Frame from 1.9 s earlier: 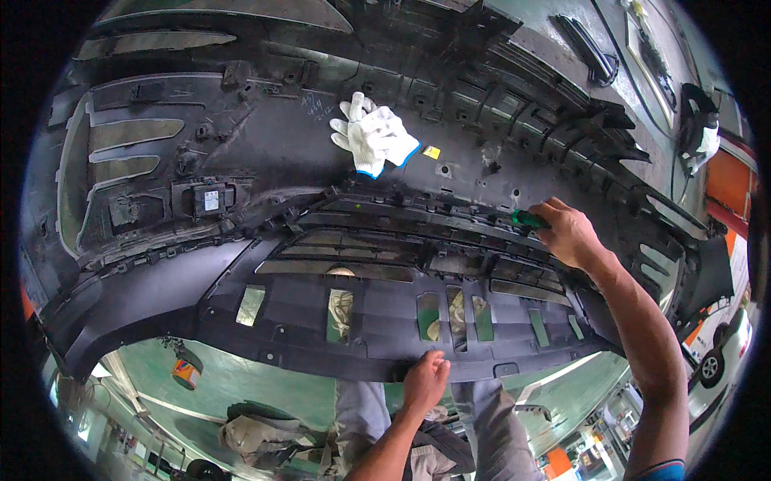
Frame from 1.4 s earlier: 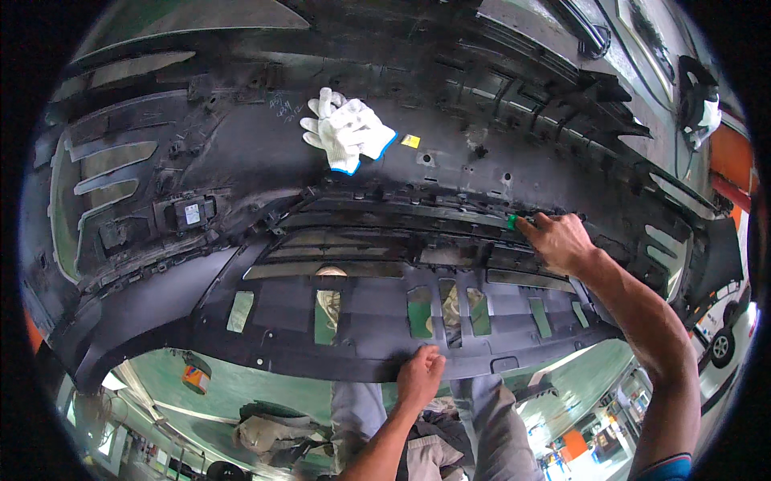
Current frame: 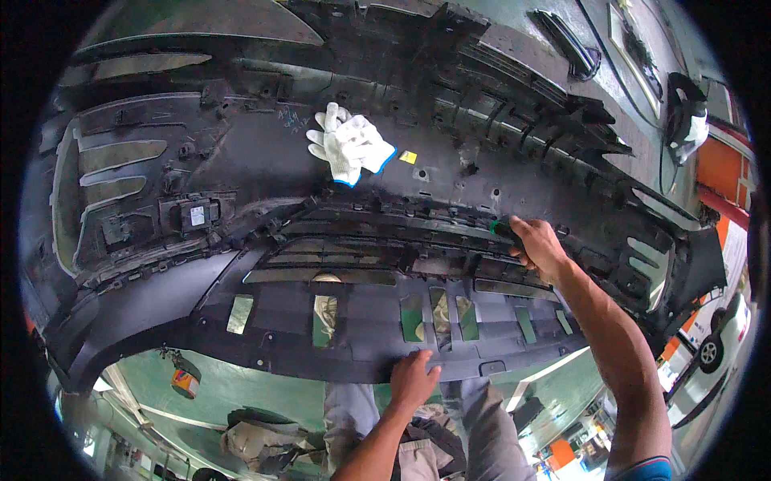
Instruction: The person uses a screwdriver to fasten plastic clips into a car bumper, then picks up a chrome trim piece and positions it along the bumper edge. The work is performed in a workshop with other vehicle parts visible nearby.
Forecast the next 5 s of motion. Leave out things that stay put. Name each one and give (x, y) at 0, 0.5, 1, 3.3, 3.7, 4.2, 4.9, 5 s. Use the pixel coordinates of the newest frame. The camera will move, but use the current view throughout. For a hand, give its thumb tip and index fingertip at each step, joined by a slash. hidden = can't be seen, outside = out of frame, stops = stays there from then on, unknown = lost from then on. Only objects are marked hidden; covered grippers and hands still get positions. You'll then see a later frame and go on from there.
left hand: (437, 369)/(429, 353) (438, 367)/(429, 353) (440, 366)/(432, 353) (446, 363)/(438, 352) (446, 363)/(440, 353) (451, 358)/(444, 348) stops
right hand: (509, 229)/(512, 227) (512, 226)/(515, 224) (508, 243)/(514, 233) (500, 252)/(501, 235) (498, 257)/(499, 239) (505, 242)/(507, 224) (508, 260)/(506, 239) (504, 245)/(508, 236)

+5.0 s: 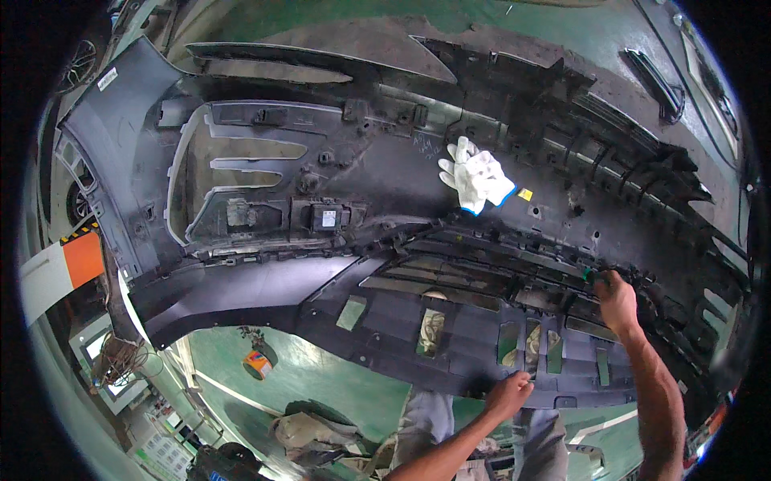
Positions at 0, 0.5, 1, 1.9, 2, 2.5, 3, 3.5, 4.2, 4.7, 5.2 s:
green-handled screwdriver: (588, 274) (588, 269) (588, 272) (583, 276) (583, 274) (580, 278) (579, 275) (578, 278) (578, 275) (577, 273) (562, 313)
left hand: (532, 386)/(526, 377) (532, 383)/(527, 374) (530, 385)/(526, 374) (525, 390)/(521, 381) (525, 388)/(521, 380) (525, 389)/(521, 382) (523, 389)/(519, 380) (521, 390)/(516, 382) (521, 389)/(516, 381) (518, 389)/(512, 381) (510, 388)/(505, 385)
right hand: (598, 285)/(602, 277) (598, 279)/(605, 268) (596, 286)/(602, 270) (591, 294)/(588, 279) (590, 289)/(591, 280) (583, 289)/(584, 284) (583, 288)/(585, 275) (579, 290)/(579, 283) (584, 297)/(580, 279) (579, 294)/(577, 280) (566, 356)/(572, 337)

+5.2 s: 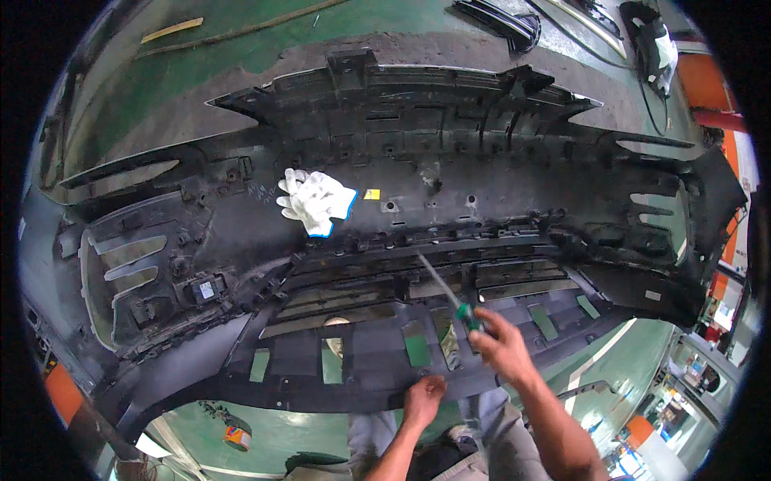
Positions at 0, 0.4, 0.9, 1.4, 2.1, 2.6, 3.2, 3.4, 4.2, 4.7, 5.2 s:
green-handled screwdriver: (451, 296) (416, 327) (427, 319) (446, 307) (445, 307) (450, 310) (502, 336) (506, 334) (474, 339) (494, 335) (453, 335)
left hand: (443, 383)/(440, 380) (419, 382)/(421, 383) (420, 376)/(424, 372) (423, 374)/(426, 366) (423, 376)/(426, 370) (422, 386)/(425, 374) (398, 454)/(415, 449) (393, 452)/(417, 442) (388, 469)/(405, 455) (398, 475)/(411, 455) outside/(402, 463)
right hand: (471, 338)/(476, 314) (427, 380)/(427, 373) (424, 367)/(431, 363) (432, 359)/(435, 356) (428, 361)/(436, 359) (430, 381)/(433, 363) (430, 453)/(432, 431) (428, 451)/(431, 426) (416, 468)/(418, 436) (417, 467)/(423, 436) (403, 462)/(411, 440)

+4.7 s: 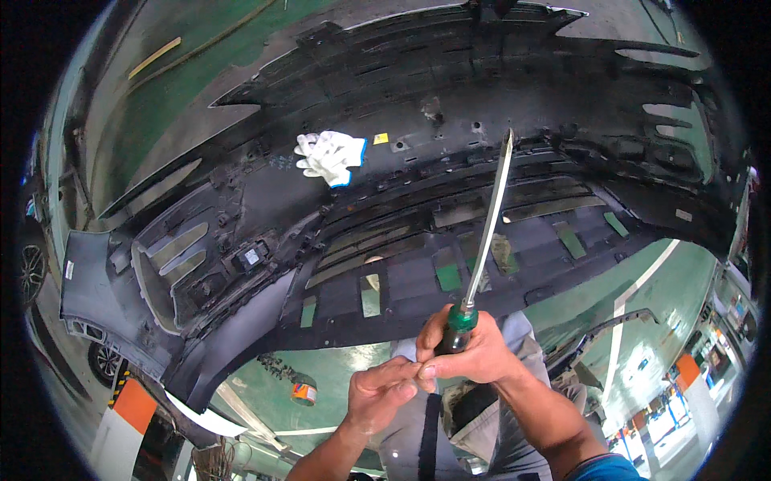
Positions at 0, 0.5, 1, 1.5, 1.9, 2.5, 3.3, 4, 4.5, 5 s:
green-handled screwdriver: (485, 247) (449, 250) (446, 246) (436, 253) (459, 250) (510, 251) (547, 278) (646, 244) (663, 238) (655, 237)
left hand: (414, 389)/(423, 368) (399, 393)/(416, 376) (392, 381)/(408, 355) (404, 373)/(418, 347) (428, 366)/(436, 347) (484, 366)/(487, 348) (488, 382)/(492, 365) (637, 321)/(630, 313) (665, 300)/(655, 296) (655, 303)/(646, 297)
right hand: (424, 377)/(428, 346) (411, 372)/(418, 351) (403, 360)/(409, 341) (413, 355)/(417, 340) (440, 347)/(445, 337) (507, 347)/(507, 332) (527, 379)/(527, 365) (646, 308)/(642, 301) (670, 288)/(662, 284) (662, 288)/(654, 285)

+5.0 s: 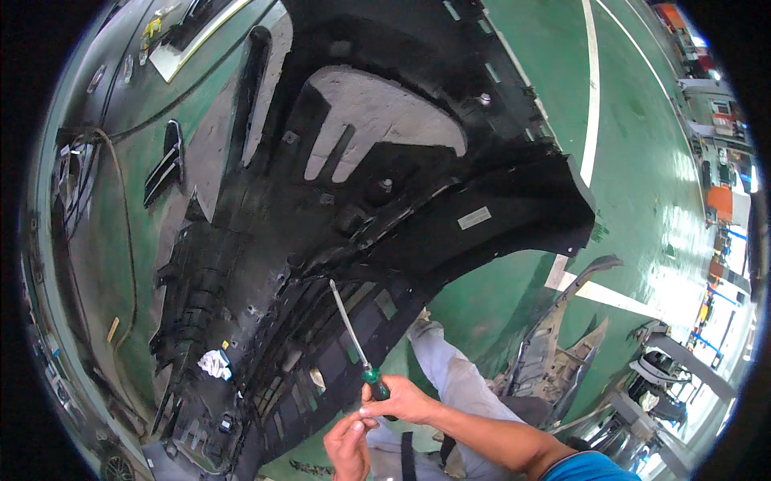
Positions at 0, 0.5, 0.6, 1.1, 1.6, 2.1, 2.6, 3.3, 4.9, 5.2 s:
green-handled screwdriver: (358, 346) (346, 356) (343, 359) (330, 387) (324, 403) (326, 408) (325, 422) (340, 415) (315, 463) (303, 444)
left hand: (356, 426)/(364, 414) (354, 429)/(358, 417) (354, 430)/(356, 419) (343, 444)/(347, 434) (342, 448)/(347, 441) (353, 452)/(358, 445) (341, 473)/(346, 468) (449, 474)/(450, 465) (457, 466)/(459, 458) (460, 460)/(460, 454)
right hand: (362, 410)/(365, 403) (354, 414)/(358, 406) (354, 418)/(357, 409) (339, 433)/(343, 424) (338, 442)/(343, 434) (345, 445)/(349, 435) (344, 449)/(349, 441) (366, 434)/(369, 412) (336, 466)/(333, 462) (307, 444)/(301, 441)

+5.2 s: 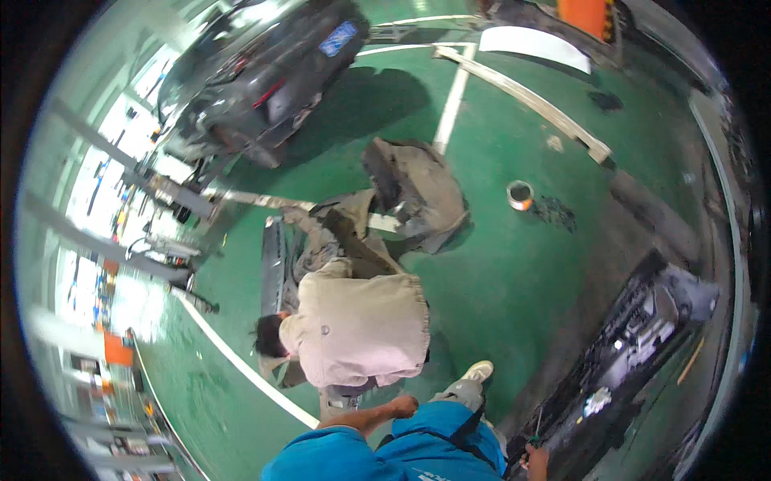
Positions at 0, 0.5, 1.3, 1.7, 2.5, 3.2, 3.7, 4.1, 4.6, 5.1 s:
green-handled screwdriver: (535, 438) (559, 412) (553, 459) (525, 461) (560, 435) (587, 408) (586, 404) (573, 402) (498, 408) (461, 401)
pair of white work gloves with blue cuffs: (596, 402) (596, 402) (596, 402) (596, 402) (596, 402) (596, 400) (595, 396) (590, 393) (509, 423) (477, 405)
left hand: (413, 417)/(413, 413) (446, 396)/(444, 396) (422, 349)/(422, 351) (488, 315)/(484, 314) (570, 337)/(568, 333) (576, 337)/(577, 337) (575, 335)/(574, 333) (574, 331)/(572, 326) (568, 322)/(566, 320) (563, 325)/(565, 319)
right hand: (529, 449)/(531, 452) (553, 429)/(564, 419) (535, 467)/(534, 465) (515, 453)/(511, 457) (556, 429)/(549, 432) (586, 397)/(581, 415) (583, 395)/(578, 400) (578, 390)/(573, 395) (505, 407)/(496, 411) (475, 392)/(471, 392)

